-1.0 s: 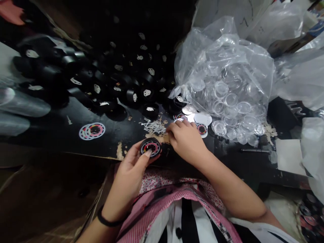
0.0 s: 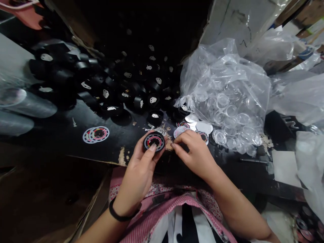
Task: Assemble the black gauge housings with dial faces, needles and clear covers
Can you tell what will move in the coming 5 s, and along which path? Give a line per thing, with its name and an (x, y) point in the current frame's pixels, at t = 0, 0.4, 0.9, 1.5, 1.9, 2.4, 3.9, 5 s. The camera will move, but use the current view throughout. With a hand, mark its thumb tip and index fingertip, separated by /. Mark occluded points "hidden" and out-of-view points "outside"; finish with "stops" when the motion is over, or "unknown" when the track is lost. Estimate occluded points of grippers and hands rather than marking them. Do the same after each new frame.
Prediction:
black gauge housing: (154, 142) (169, 144) (167, 148) (187, 153) (191, 154) (192, 154) (186, 152) (188, 155)
printed dial face: (153, 142) (170, 145) (169, 152) (187, 153) (191, 154) (192, 154) (188, 154) hidden
white gauge needle: hidden (172, 146) (179, 150) (187, 153) (190, 154) (191, 153) (188, 154) hidden
thin metal press tool: (253, 161) (253, 161) (253, 161) (250, 158) (203, 155) hidden (247, 155) (247, 155)
left hand: (157, 142)/(156, 133) (172, 147)/(169, 138) (173, 153)/(169, 144) (182, 147)/(187, 150) (189, 150)/(192, 152) (191, 152)/(191, 152) (186, 152)/(186, 144) (196, 157)/(193, 145)
right hand: (172, 144)/(175, 147) (175, 146)/(176, 152) (175, 152)/(179, 160) (264, 153)/(260, 150) (218, 152)/(216, 159) (194, 159)/(198, 167) (200, 147)/(199, 148) (196, 138)/(192, 151)

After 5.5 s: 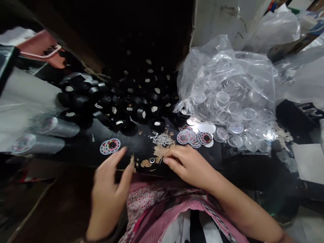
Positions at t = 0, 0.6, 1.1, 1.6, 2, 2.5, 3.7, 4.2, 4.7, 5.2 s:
black gauge housing: (158, 126) (170, 158) (175, 155) (169, 150) (178, 152) (179, 156) (155, 148) (165, 149) (170, 151) (169, 155)
printed dial face: (205, 138) (205, 138) (207, 137) (194, 148) (181, 153) (181, 158) (151, 148) (163, 150) (170, 152) (181, 155)
white gauge needle: hidden hidden hidden hidden hidden hidden hidden (170, 151) (173, 153) (182, 155)
left hand: (131, 165)/(125, 146) (170, 163)/(170, 150) (169, 152)/(176, 146) (162, 147)/(170, 142) (176, 151)/(179, 144) (181, 159)/(180, 147) (154, 148)/(158, 145) (165, 150)/(162, 140) (173, 154)/(172, 143) (173, 160)/(170, 150)
right hand: (167, 158)/(167, 161) (177, 153)/(179, 158) (208, 138)/(205, 128) (192, 147)/(193, 141) (183, 148)/(177, 145) (182, 152)/(188, 152) (171, 146)/(171, 148) (173, 152)/(174, 156) (176, 153)/(177, 158) (174, 158)/(180, 167)

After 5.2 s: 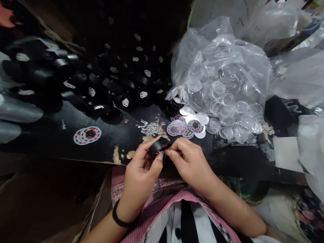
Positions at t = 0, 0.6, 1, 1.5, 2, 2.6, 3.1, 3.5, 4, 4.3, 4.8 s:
black gauge housing: (159, 146) (183, 149) (182, 149) (181, 149) (182, 148) (182, 147) (184, 146) (177, 138) (182, 147) (115, 174) hidden
printed dial face: (172, 146) (183, 149) (182, 149) (181, 149) (182, 148) (182, 147) (184, 146) (177, 137) hidden hidden hidden
white gauge needle: (173, 147) (183, 149) (182, 148) (182, 148) (181, 147) (183, 147) (184, 146) hidden hidden hidden hidden
clear round cover: hidden (213, 126) (213, 126) (213, 126) (213, 126) (213, 126) (214, 123) (179, 136) (184, 148) hidden hidden
left hand: (162, 152)/(159, 141) (175, 145)/(185, 147) (182, 147)/(183, 149) (183, 148)/(184, 148) (176, 144)/(183, 145) (182, 143)/(183, 141) (179, 141)/(182, 141) (175, 134)/(181, 133) (187, 149)/(186, 136) (126, 173)/(132, 160) (51, 31)/(40, 25)
right hand: (164, 150)/(171, 159) (246, 141)/(244, 139) (189, 146)/(183, 156) (186, 147)/(184, 157) (251, 141)/(246, 141) (185, 144)/(185, 146) (215, 124)/(214, 121) (185, 149)/(180, 141) (188, 126)/(186, 140) (165, 131)/(163, 141) (164, 133)/(164, 143)

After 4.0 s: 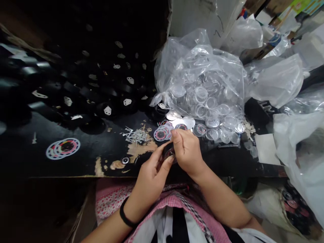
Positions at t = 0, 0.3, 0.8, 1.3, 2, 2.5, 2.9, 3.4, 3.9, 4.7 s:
black gauge housing: (168, 153) (97, 188) hidden hidden hidden hidden hidden hidden hidden hidden
black gauge housing: hidden hidden hidden hidden (127, 150) (136, 156) (137, 154) (146, 149) (150, 153) (125, 153)
printed dial face: hidden hidden hidden hidden hidden (162, 134) (157, 144) (149, 148) (153, 154) (125, 153)
left hand: (173, 155)/(172, 141) (109, 185)/(117, 170) (20, 41)/(7, 34) (79, 62)/(65, 53) (127, 147)/(129, 139) (128, 158)/(133, 149) (121, 149)/(138, 145) (142, 152)/(147, 143) (149, 158)/(150, 146) (126, 152)/(129, 148)
right hand: (171, 131)/(172, 146) (149, 139)/(148, 149) (149, 140)/(151, 150) (148, 145)/(149, 153) (146, 157)/(142, 144) (156, 140)/(157, 131) (159, 142)/(157, 135) (153, 145)/(152, 142) (151, 150)/(161, 150) (148, 141)/(149, 142)

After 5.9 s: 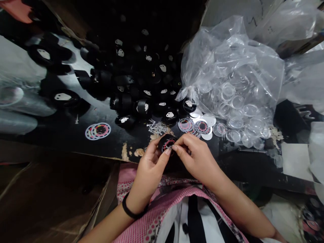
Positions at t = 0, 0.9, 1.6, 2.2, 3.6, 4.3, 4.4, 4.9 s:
black gauge housing: (167, 144) (191, 149) (191, 148) (189, 149) (189, 140) (180, 131) (177, 128) (187, 135)
printed dial face: (168, 146) (191, 149) (191, 148) (189, 149) (189, 140) (180, 130) (177, 127) hidden
white gauge needle: (170, 147) (190, 149) (191, 147) (188, 148) (189, 140) (179, 130) (177, 127) hidden
clear round cover: hidden hidden hidden hidden (226, 112) (207, 121) (209, 123) (188, 132)
thin metal press tool: (252, 153) (244, 147) (212, 152) (243, 145) hidden hidden hidden hidden
left hand: (171, 147)/(169, 139) (185, 144)/(191, 147) (187, 146)/(191, 146) (184, 143)/(189, 145) (186, 136)/(188, 137) (173, 128)/(177, 128) (171, 124)/(177, 125) (190, 132)/(191, 124)
right hand: (174, 146)/(176, 152) (252, 144)/(248, 142) (198, 154)/(200, 168) (256, 142)/(250, 143) (226, 111)/(223, 102) (213, 119)/(208, 111) (216, 120)/(209, 112) (193, 128)/(186, 123)

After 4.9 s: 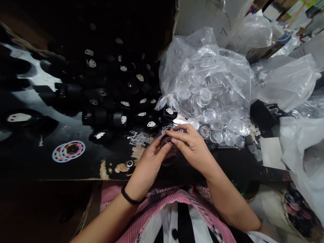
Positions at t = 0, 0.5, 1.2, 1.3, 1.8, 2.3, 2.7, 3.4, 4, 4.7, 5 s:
black gauge housing: (169, 144) (170, 147) (49, 210) (37, 216) hidden hidden hidden hidden hidden hidden hidden
black gauge housing: (101, 137) (101, 137) (101, 137) (101, 137) (124, 154) (150, 154) (139, 154) (157, 151) (155, 161) (130, 151) (133, 151)
printed dial face: (186, 132) (186, 132) (186, 132) (186, 132) (186, 132) (186, 133) (185, 131) (159, 151) (156, 162) (128, 151) (132, 151)
clear round cover: (169, 142) (171, 148) hidden hidden hidden hidden hidden hidden hidden hidden hidden
left hand: (171, 142)/(172, 132) (175, 149)/(174, 138) (62, 210)/(49, 195) (56, 207)/(40, 192) (131, 163)/(115, 138) (144, 159)/(148, 148) (128, 148)/(142, 143) (150, 149)/(156, 141) (157, 161)/(158, 153) (130, 151)/(134, 145) (135, 151)/(140, 146)
right hand: (173, 137)/(166, 133) (176, 130)/(175, 141) (205, 119)/(214, 104) (195, 123)/(198, 108) (163, 150)/(158, 152) (182, 135)/(185, 126) (190, 131)/(188, 123) (166, 143)/(163, 144) (161, 155)/(163, 152) (152, 144)/(151, 145) (154, 149)/(155, 150)

